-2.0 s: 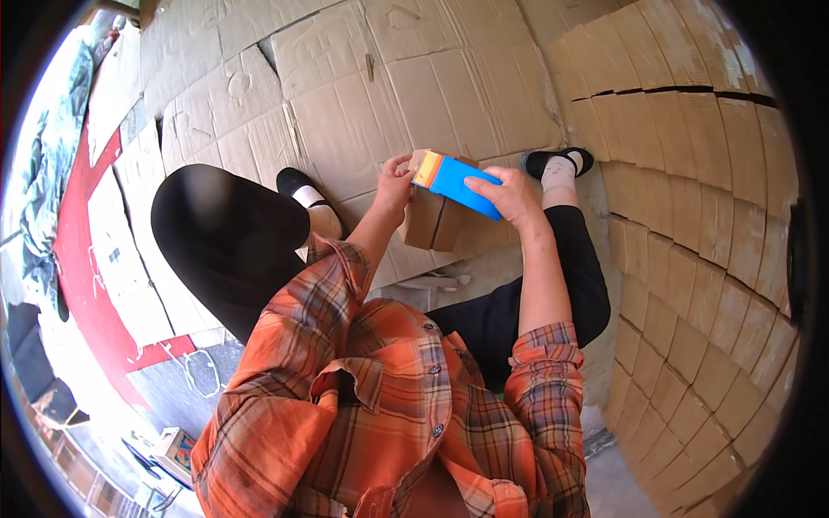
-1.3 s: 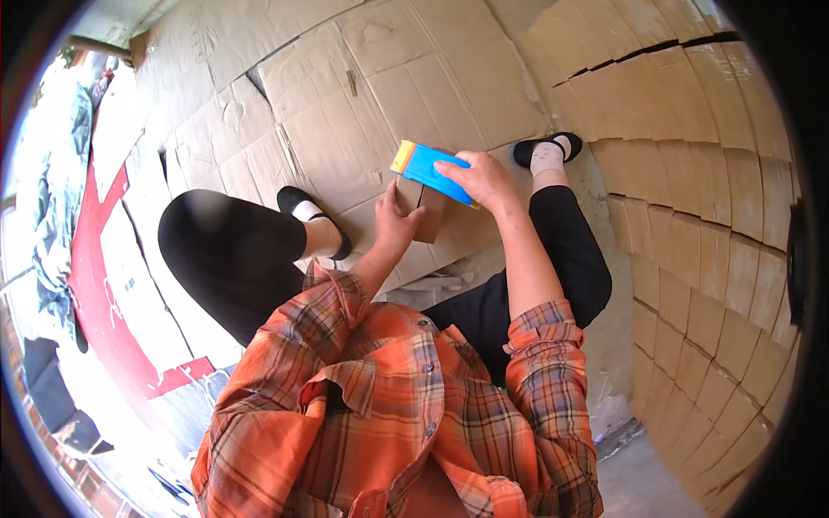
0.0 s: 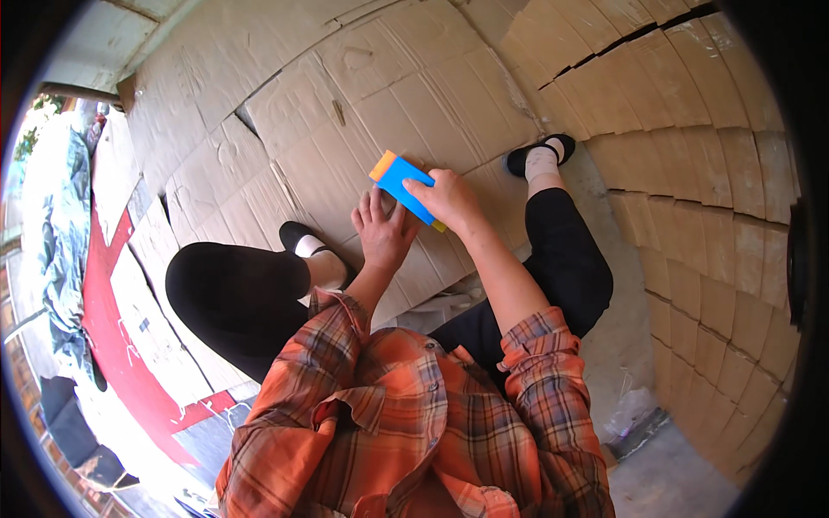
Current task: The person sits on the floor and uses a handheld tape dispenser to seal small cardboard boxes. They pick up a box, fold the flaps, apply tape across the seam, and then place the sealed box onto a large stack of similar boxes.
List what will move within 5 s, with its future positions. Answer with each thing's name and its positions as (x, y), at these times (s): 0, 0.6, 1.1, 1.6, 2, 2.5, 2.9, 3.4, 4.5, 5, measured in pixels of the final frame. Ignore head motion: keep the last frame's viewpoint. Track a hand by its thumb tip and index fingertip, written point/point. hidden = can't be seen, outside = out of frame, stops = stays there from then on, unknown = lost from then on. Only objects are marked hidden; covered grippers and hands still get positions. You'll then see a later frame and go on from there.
blue and orange tape dispenser: (407, 186) (418, 186) (432, 195) (487, 237) (474, 228) (462, 216) (445, 225) (438, 246) (427, 250) (428, 249)
small brown cardboard box: (392, 207) (396, 200) (398, 190) (407, 190) (407, 189) (408, 188) (409, 190) (407, 189) (402, 202) (400, 204)
left hand: (416, 225)/(404, 198) (418, 220)/(405, 191) (417, 216)/(402, 189) (415, 215)/(401, 187) (414, 215)/(399, 187) (415, 219)/(402, 190) (414, 220)/(403, 191) (409, 213)/(393, 185) (408, 179)/(392, 176) (395, 163)/(384, 182)
right hand: (409, 183)/(428, 188) (418, 181)/(441, 193) (436, 194)/(457, 206) (494, 240)/(510, 251) (479, 228)/(495, 236) (459, 211)/(475, 220) (439, 212)/(456, 215) (430, 235)/(453, 193) (421, 233)/(432, 211) (423, 228)/(433, 206)

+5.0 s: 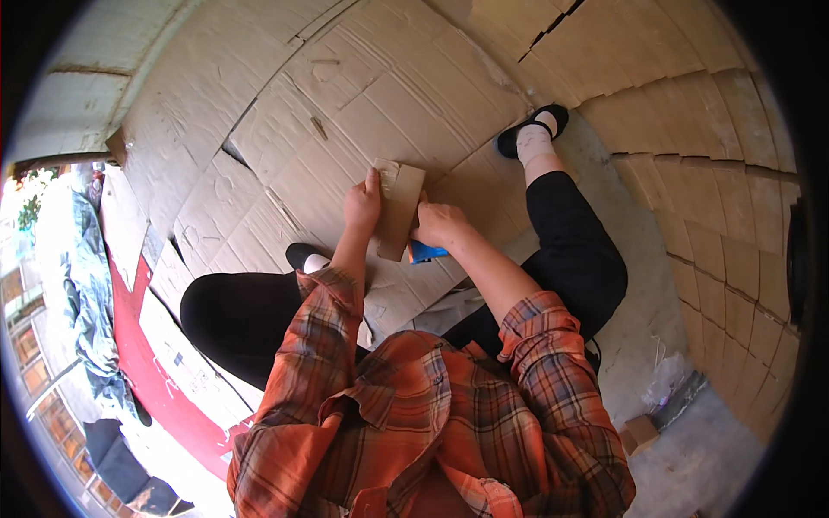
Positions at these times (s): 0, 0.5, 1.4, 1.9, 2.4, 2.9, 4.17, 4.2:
blue and orange tape dispenser: (430, 250) (442, 239) (454, 234) (429, 242) (426, 243) (422, 236) stops
left hand: (381, 170)/(376, 188) (376, 179)/(381, 201) (378, 209)/(406, 211) (383, 222)/(388, 225) (358, 223)/(361, 227) (362, 221)/(365, 225) (386, 252)/(394, 238) (386, 253)/(393, 238)
right hand: (421, 230)/(428, 204) (434, 216)/(431, 201) (474, 240)/(470, 187) (435, 244)/(453, 236) (430, 245)/(450, 235) (423, 236)/(449, 226) (429, 234)/(454, 224) (429, 233)/(454, 224)

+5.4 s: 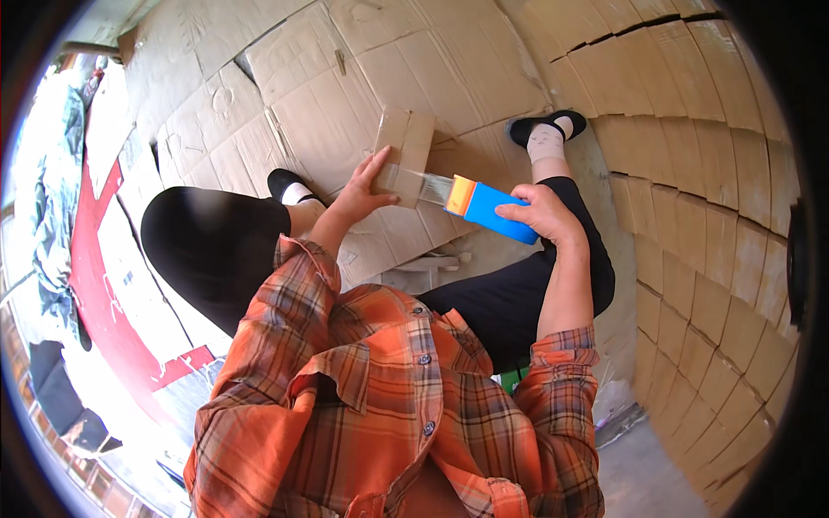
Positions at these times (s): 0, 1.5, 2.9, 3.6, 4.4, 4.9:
blue and orange tape dispenser: (492, 208) (447, 182) (421, 242) (421, 239) (466, 170) (482, 164)
left hand: (394, 201)/(389, 147) (387, 201)/(381, 147) (389, 199)/(381, 145) (387, 169)/(361, 160) (376, 171)/(406, 130) (379, 125)/(411, 139)
right hand: (498, 211)/(509, 209) (442, 177)/(458, 170) (413, 234)/(422, 213) (412, 232)/(422, 207) (479, 171)/(476, 158) (518, 163)/(502, 144)

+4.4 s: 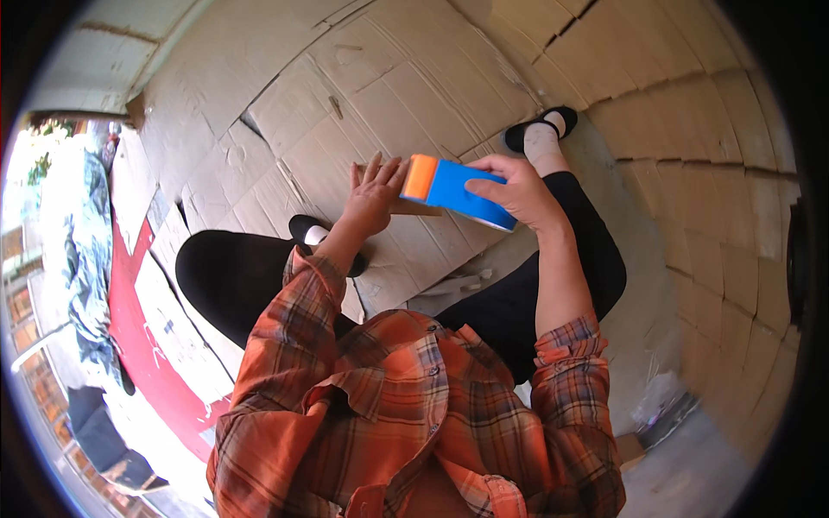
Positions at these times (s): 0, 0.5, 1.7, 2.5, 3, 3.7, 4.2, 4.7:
blue and orange tape dispenser: (457, 189) (470, 181) (424, 185) (407, 183) (408, 184) (414, 182) stops
small brown cardboard box: (409, 197) (395, 181) stops
left hand: (385, 204)/(405, 161) (368, 163)/(404, 169) (345, 176)/(344, 181) (339, 174)/(336, 177) (367, 176)/(368, 179) (349, 182)/(363, 177) (349, 171)/(372, 164) (352, 184)/(374, 179)
right hand: (469, 188)/(466, 176) (499, 173)/(486, 158) (429, 180)/(430, 165) (408, 178)/(417, 164) stops

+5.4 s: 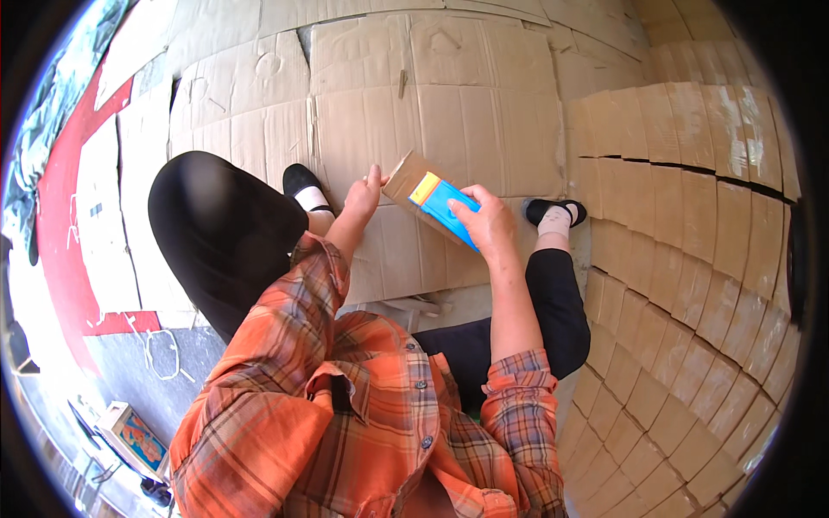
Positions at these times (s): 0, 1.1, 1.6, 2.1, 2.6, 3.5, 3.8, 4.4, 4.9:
blue and orange tape dispenser: (446, 207) (478, 232) (496, 247) (497, 246) (525, 272) (488, 244) (487, 243) (485, 236) (474, 258)
small brown cardboard box: (422, 190) (438, 201) (442, 202) (443, 199) (445, 199) stops
left hand: (379, 166)/(389, 175) (410, 224)/(416, 169) (407, 223)/(415, 169) (446, 254)/(470, 207) (445, 250)/(470, 208) (438, 246)/(467, 207) (437, 244)/(466, 207) stops
right hand: (454, 202)/(465, 196) (485, 234)/(499, 233) (503, 249)/(512, 249) (502, 247)/(513, 250) (532, 272)/(537, 278) (490, 243)/(501, 243) (487, 242)/(497, 243) (483, 234)/(493, 234) (476, 249)/(488, 241)

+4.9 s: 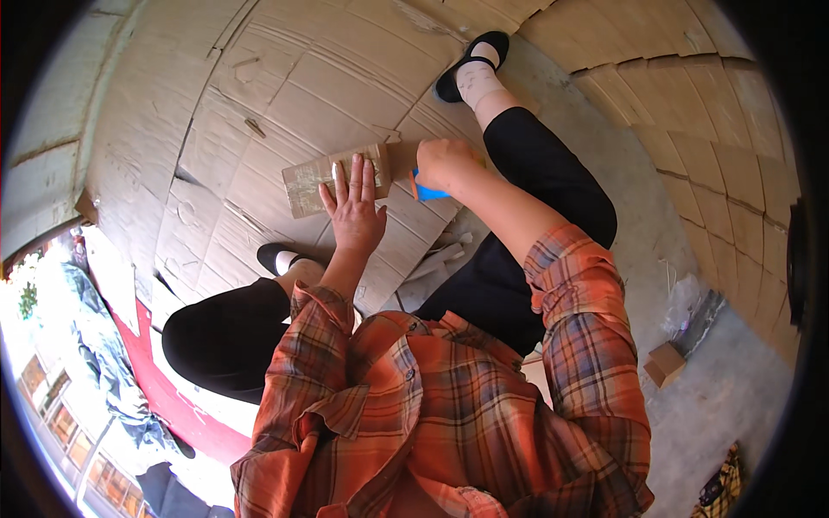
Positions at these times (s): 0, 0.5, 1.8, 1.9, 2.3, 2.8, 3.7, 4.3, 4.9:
blue and orange tape dispenser: (430, 185) (409, 226) (413, 232) (407, 245) (407, 234) (417, 213) (423, 139) (427, 135) (452, 115)
small brown cardboard box: (337, 180) (336, 181) (336, 179) (335, 180) (336, 179) (339, 179) (337, 179) (336, 182) (292, 129)
left hand: (382, 209)/(367, 160) (370, 205)/(368, 162) (365, 202)/(367, 161) (364, 201)/(365, 161) (368, 200)/(367, 160) (367, 204)/(369, 162) (386, 204)/(360, 152) (379, 199)/(384, 141) (251, 195)/(241, 171)
right hand: (421, 177)/(431, 158) (399, 212)/(392, 158) (399, 231)/(396, 185) (397, 237)/(395, 185) (397, 227)/(397, 187) (405, 197)/(397, 161) (424, 124)/(429, 113) (429, 120)/(438, 108) (455, 98)/(467, 89)

